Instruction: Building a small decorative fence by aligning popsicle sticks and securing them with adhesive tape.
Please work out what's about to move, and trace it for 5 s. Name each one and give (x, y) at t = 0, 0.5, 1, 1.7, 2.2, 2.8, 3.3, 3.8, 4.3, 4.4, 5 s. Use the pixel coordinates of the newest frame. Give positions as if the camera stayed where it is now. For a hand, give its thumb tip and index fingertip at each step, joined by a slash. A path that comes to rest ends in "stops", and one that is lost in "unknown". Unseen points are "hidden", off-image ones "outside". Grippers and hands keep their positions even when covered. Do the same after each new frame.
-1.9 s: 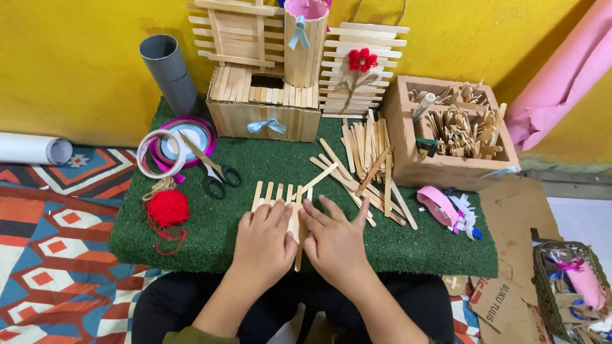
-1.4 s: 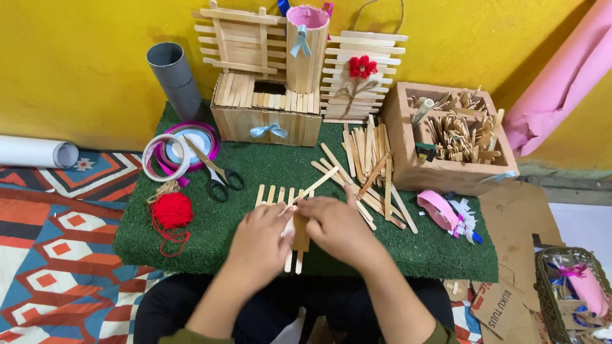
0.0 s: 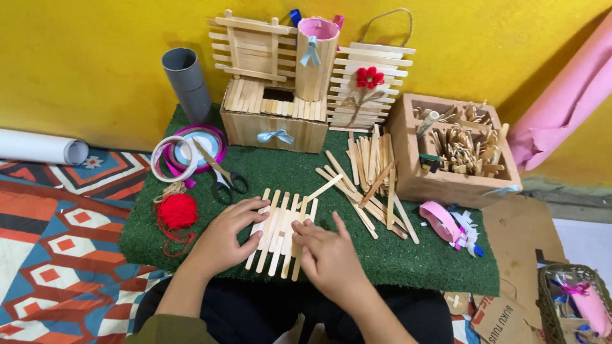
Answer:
single wooden popsicle stick: (324, 188) (324, 188) (324, 188) (324, 188) (324, 188) (325, 189) (336, 183) (292, 221) (297, 231) (299, 234) (299, 244)
left hand: (260, 235)/(264, 222) (258, 236)/(264, 221) (261, 235)/(257, 228) (258, 237)/(262, 224) (260, 238)/(260, 229) (272, 248)/(268, 221) (276, 254)/(276, 226) (271, 215)/(272, 211) (266, 237)/(270, 228) (261, 245)/(267, 225) (267, 243)/(270, 233)
right hand: (303, 248)/(291, 240) (295, 227)/(282, 219) (269, 231)/(265, 208) (264, 265)/(266, 223) (286, 263)/(284, 225) (339, 186)/(333, 182) (352, 203)/(348, 193) (317, 240)/(311, 235) (333, 237)/(335, 229) (336, 241)/(341, 237) (333, 254)/(337, 248)

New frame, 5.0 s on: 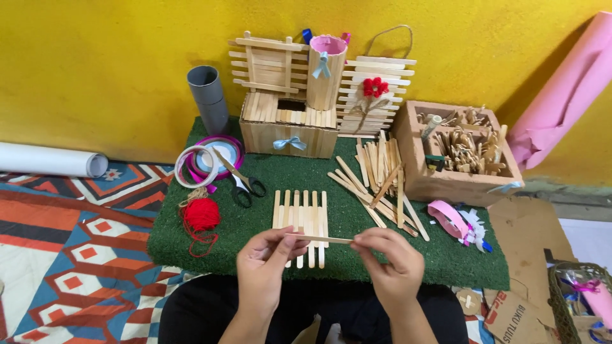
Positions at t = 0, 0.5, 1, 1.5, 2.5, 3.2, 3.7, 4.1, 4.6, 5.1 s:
single wooden popsicle stick: (321, 239) (315, 240) (321, 226) (307, 242) (311, 246) (319, 246) (326, 238) (334, 241) (341, 240) (447, 242)
left hand: (291, 239)/(293, 230) (290, 239)/(291, 229) (288, 231)/(277, 200) (292, 222)/(290, 220) (297, 217)/(300, 221) (307, 220)/(308, 221) (255, 186)/(255, 189) (316, 217)/(316, 217) (318, 201)/(311, 207) (430, 229)/(424, 234)
right hand: (353, 248)/(357, 241) (342, 253)/(341, 248) (343, 246)/(341, 243) (324, 265)/(326, 268) (325, 272)/(328, 277) (332, 271)/(335, 276) (342, 266)/(347, 271) (346, 269)/(350, 275) (355, 271)/(358, 274) (427, 275)/(432, 276)

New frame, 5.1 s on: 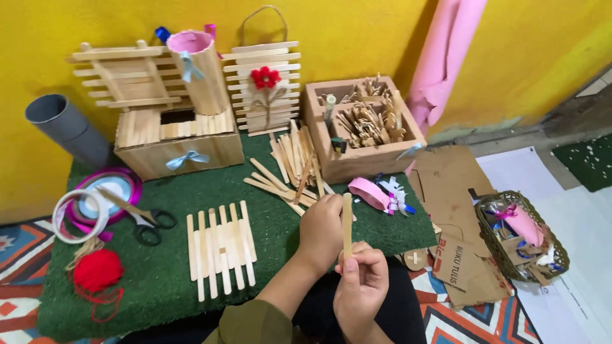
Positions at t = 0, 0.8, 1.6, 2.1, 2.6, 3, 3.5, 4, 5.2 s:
single wooden popsicle stick: (347, 227) (353, 210) (204, 253) stops
white adhesive tape roll: (80, 216) (80, 216) (80, 216) (72, 209) outside (99, 289) (125, 306) (128, 299) (152, 292)
black-handled scissors: (141, 216) (141, 216) (141, 216) (141, 216) (141, 216) (141, 216) (138, 207) (176, 234) (199, 254)
left hand: (347, 211)/(342, 218) (324, 194)/(338, 188) (100, 274)/(77, 259) (90, 222)/(85, 217) outside (88, 319)/(72, 308) (122, 311)/(112, 284) (130, 293)/(124, 264) (165, 291)/(161, 263)
right hand: (346, 260)/(350, 261) (356, 239)/(360, 237) (236, 247)/(235, 241) (256, 234)/(251, 226) (266, 228)/(258, 225) (233, 243)/(226, 240) (159, 227)/(163, 213) (195, 270)/(183, 228) (215, 281)/(211, 259)

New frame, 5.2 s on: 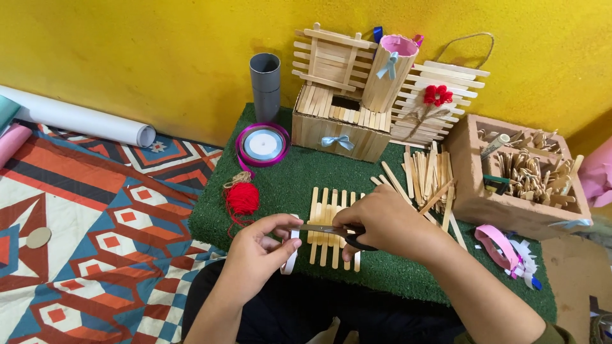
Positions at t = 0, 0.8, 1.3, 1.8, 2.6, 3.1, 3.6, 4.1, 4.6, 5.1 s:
single wooden popsicle stick: (330, 228) (330, 228) (330, 228) (330, 228) (330, 228) (330, 228) (334, 222) (332, 227) (334, 248) (340, 250)
white adhesive tape roll: (290, 245) (270, 246) (301, 246) (265, 192) (342, 255) (241, 148) (252, 155) stops
black-handled scissors: (339, 231) (273, 181) (276, 190) stops
left hand: (297, 248)/(300, 224) (264, 239)/(263, 214) (302, 250)/(268, 189) (270, 206)/(258, 169) (341, 280)/(349, 224) (249, 166)/(254, 134) (308, 227)/(304, 195) (336, 232)/(339, 226) (346, 249)/(350, 241) (348, 254)/(350, 245)
right hand: (343, 261)/(342, 240) (293, 198)/(289, 193) (302, 213)/(303, 212) (372, 234)/(370, 230) (351, 237)/(355, 240) (362, 243)/(367, 221) (357, 238)/(362, 228) (376, 241)/(378, 234) (365, 247)/(364, 246) (363, 249)/(365, 248)

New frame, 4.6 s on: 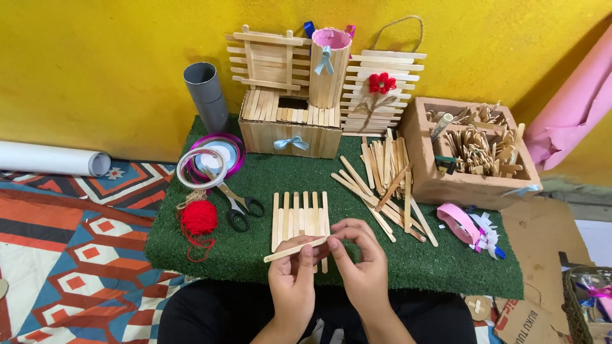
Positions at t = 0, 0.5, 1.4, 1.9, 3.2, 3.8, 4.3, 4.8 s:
single wooden popsicle stick: (296, 249) (302, 251) (294, 234) (307, 226) (308, 244) (307, 242) (307, 250) (312, 279)
left hand: (309, 248)/(315, 239) (313, 253)/(315, 244) (309, 244)/(311, 237) (319, 241)/(321, 239) (316, 248)/(318, 243) (320, 249)/(325, 244) (327, 255)/(328, 247) (324, 271)/(325, 263)
right hand: (329, 243)/(329, 243) (328, 245)/(330, 244) (335, 253)/(337, 251) (327, 255)/(332, 254) (327, 252)/(335, 253) (339, 248)/(348, 234) (337, 249)/(338, 247) (334, 254)/(332, 250)

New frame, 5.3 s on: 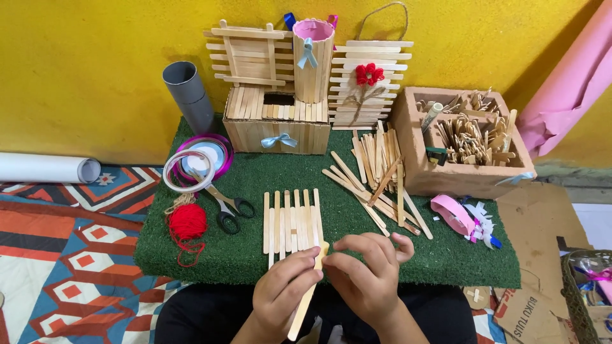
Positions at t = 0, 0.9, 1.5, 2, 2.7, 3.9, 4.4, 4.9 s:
single wooden popsicle stick: (308, 291) (309, 291) (306, 288) (288, 247) (282, 236) (287, 205) stops
left hand: (319, 282)/(321, 275) (323, 282)/(323, 273) (320, 275)/(320, 270) (307, 249)/(304, 247) (295, 239)/(296, 237) (276, 221)/(263, 199) (277, 226)/(266, 200) (278, 226)/(266, 200)
right hand: (324, 260)/(325, 262) (328, 259)/(331, 263) (327, 257)/(328, 259) (332, 253)/(334, 258) (470, 230)/(465, 215) (321, 208)/(315, 206) (319, 212)/(316, 207) (323, 211)/(321, 207)

